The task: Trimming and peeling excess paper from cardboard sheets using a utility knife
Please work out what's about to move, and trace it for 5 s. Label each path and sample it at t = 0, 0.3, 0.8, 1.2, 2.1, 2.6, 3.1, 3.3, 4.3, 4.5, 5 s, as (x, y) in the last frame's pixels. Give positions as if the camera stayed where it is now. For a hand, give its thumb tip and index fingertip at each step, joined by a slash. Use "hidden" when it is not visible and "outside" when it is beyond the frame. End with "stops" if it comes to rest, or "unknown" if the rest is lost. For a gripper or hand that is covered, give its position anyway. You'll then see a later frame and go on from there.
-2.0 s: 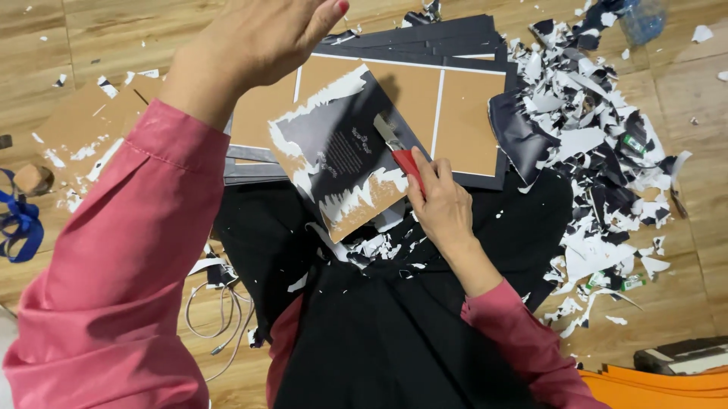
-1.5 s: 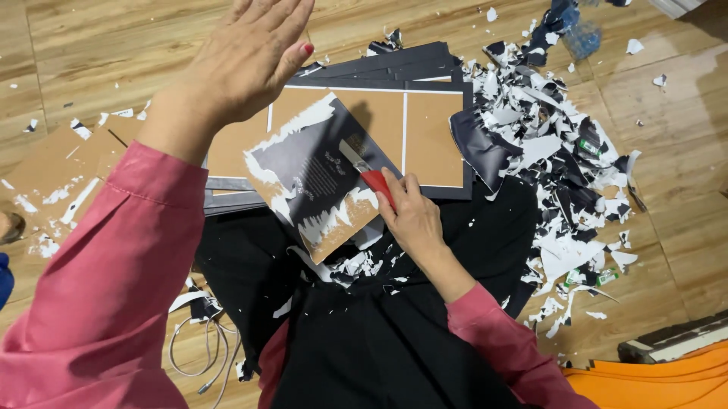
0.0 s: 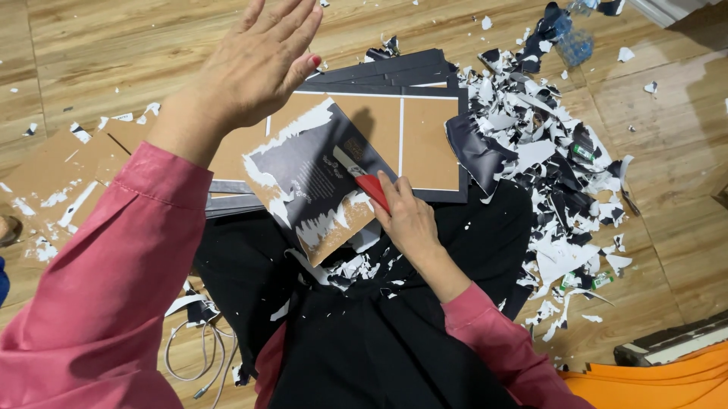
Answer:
left hand: (317, 60)/(321, 10) (316, 60)/(320, 9) (319, 61)/(323, 10) (324, 67)/(328, 17) (328, 68)/(331, 15) (330, 71)/(333, 20) (327, 72)/(332, 22) (328, 72)/(333, 20) (342, 68)/(346, 21) (340, 70)/(344, 24) (335, 68)/(340, 25)

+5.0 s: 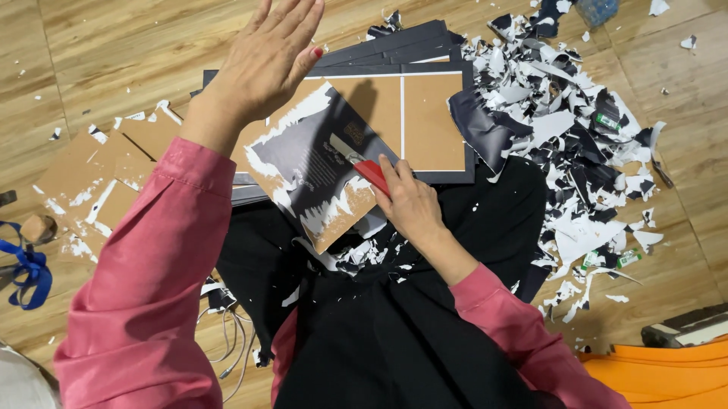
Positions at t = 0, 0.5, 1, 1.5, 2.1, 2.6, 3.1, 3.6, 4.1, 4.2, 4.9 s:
red utility knife: (364, 167) (363, 166) (364, 166) (364, 166) (363, 166) (364, 165) (364, 169) (404, 223) (368, 205) (369, 204) (345, 140)
left hand: (319, 50)/(323, 3) (321, 54)/(326, 3) (321, 54)/(325, 6) (321, 57)/(325, 8) (323, 57)/(326, 7) (325, 54)/outside (340, 80)/(343, 23) (337, 132)/(312, 98) (318, 134)/(306, 104) (317, 133)/(305, 103) (347, 182)/(337, 176)
right hand: (374, 190)/(384, 157) (372, 190)/(384, 157) (372, 190)/(384, 157) (372, 190)/(384, 157) (372, 191)/(384, 157) (372, 190)/(384, 157) (373, 192)/(384, 158) (419, 245)/(414, 212) (384, 222)/(374, 197) (384, 222)/(374, 194) (351, 158)/(350, 132)

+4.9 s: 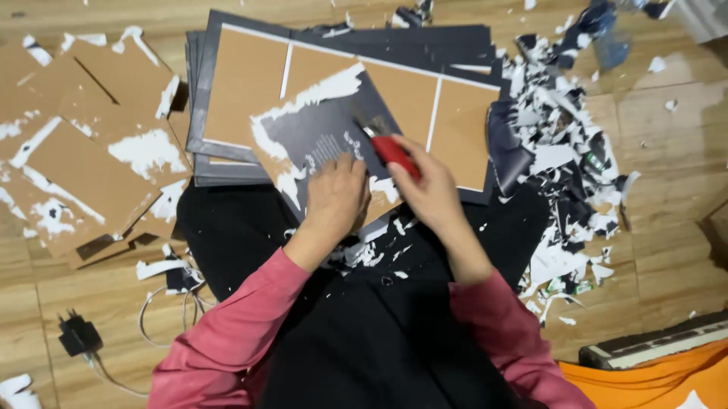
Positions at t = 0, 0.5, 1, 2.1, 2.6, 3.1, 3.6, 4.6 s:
red utility knife: (384, 145) (374, 143) (374, 139) (416, 233) (412, 243) (420, 203) (407, 221) (443, 210)
left hand: (366, 184)/(357, 177) (360, 183)/(351, 187) (336, 190)/(339, 171) (375, 138)/(369, 98) (376, 133)/(369, 94) (370, 132)/(356, 92) stops
right hand: (388, 167)/(391, 137) (381, 162)/(384, 136) (381, 161)/(386, 137) (424, 258)/(425, 224) (419, 270)/(420, 236) (421, 236)/(427, 202) (410, 249)/(417, 218) (447, 237)/(456, 207)

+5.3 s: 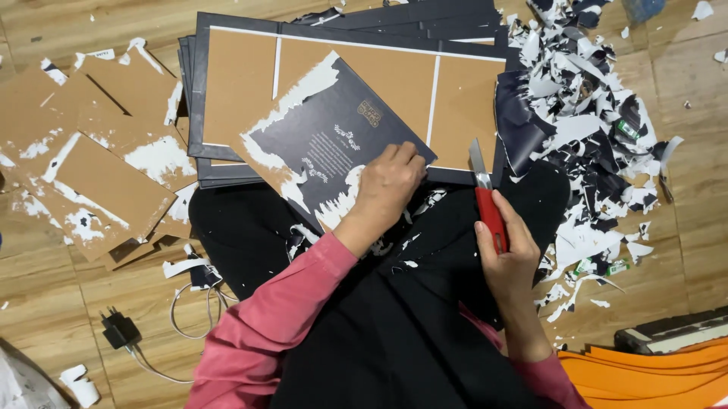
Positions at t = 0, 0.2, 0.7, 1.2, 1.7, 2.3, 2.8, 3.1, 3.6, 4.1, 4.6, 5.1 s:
red utility knife: (486, 195) (488, 198) (452, 183) (423, 197) (421, 197) (420, 196) (420, 195) (419, 194) (427, 222) (408, 219) (432, 192) (428, 210)
left hand: (421, 164)/(414, 170) (426, 162)/(421, 173) (308, 44)/(317, 0) outside outside outside (349, 3)/outside (347, 4)/outside (348, 116)/(328, 64) (342, 131)/(326, 89) (373, 163)/(369, 129) (342, 144)/(346, 145)
right hand: (479, 221)/(496, 191) (481, 224)/(498, 195) (453, 211)/(462, 178) (428, 222)/(434, 192) (427, 220)/(432, 190) (427, 220)/(432, 188) (426, 218)/(432, 188) (425, 218)/(431, 187) (435, 248)/(438, 214) (415, 244)/(415, 210) (433, 219)/(441, 184) (429, 238)/(436, 204)

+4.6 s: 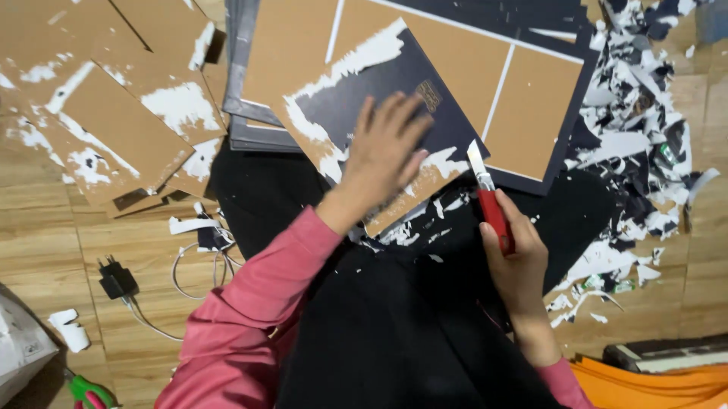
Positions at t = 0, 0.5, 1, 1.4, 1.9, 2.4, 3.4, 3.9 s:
red utility knife: (488, 197) (482, 214) (408, 258) (392, 245) (447, 217) (461, 196) (445, 215) (442, 213)
cardboard sheet with torn navy printed paper: (383, 126) (386, 135) (383, 131) (379, 134) (376, 140) (384, 130) (398, 136) (398, 137)
left hand: (425, 154)/(429, 117) (406, 130)/(408, 132) (335, 89)/(327, 47) (333, 88)/(325, 46) (319, 109)/(304, 83) (363, 217)/(351, 226) (354, 217)/(347, 225) (344, 216)/(340, 225)
right hand: (483, 224)/(499, 190) (477, 243)/(491, 210) (422, 282)/(419, 248) (406, 263)/(404, 237) (445, 247)/(459, 214) (435, 201)/(440, 194) (411, 219)/(421, 219) (408, 220)/(417, 218)

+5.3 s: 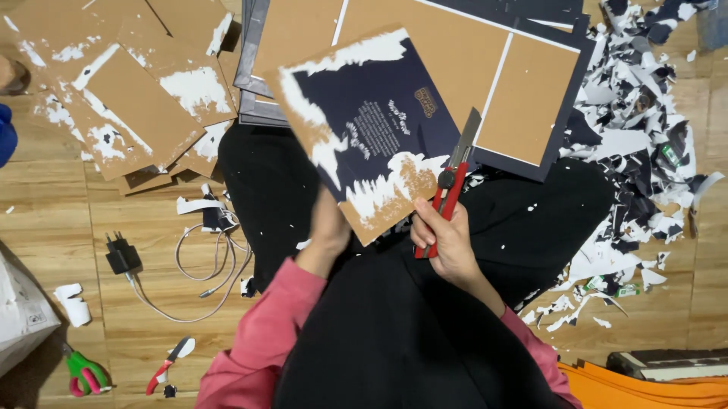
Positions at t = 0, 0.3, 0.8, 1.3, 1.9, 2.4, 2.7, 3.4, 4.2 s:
red utility knife: (450, 184) (434, 187) (532, 199) (450, 198) (469, 201) (471, 189) (469, 184) (500, 186) (464, 185)
cardboard sheet with torn navy printed paper: (371, 130) (350, 125) (355, 86) (355, 86) (391, 118) (385, 117) stops
left hand: (314, 158)/(341, 150) (308, 154)/(311, 154) (442, 207)/(455, 200) (342, 178)/(367, 143) (424, 112)/(414, 62) (427, 66)/(427, 15) (425, 66)/(428, 17) (444, 133)/(440, 122) (451, 125)/(446, 120)
right hand: (416, 198)/(424, 215) (412, 200)/(414, 205) (503, 201)/(493, 191) (444, 224)/(458, 191) (473, 229)/(476, 199) (477, 218)/(481, 182) (472, 213)/(478, 178) (492, 214)/(512, 184) (438, 201)/(437, 204)

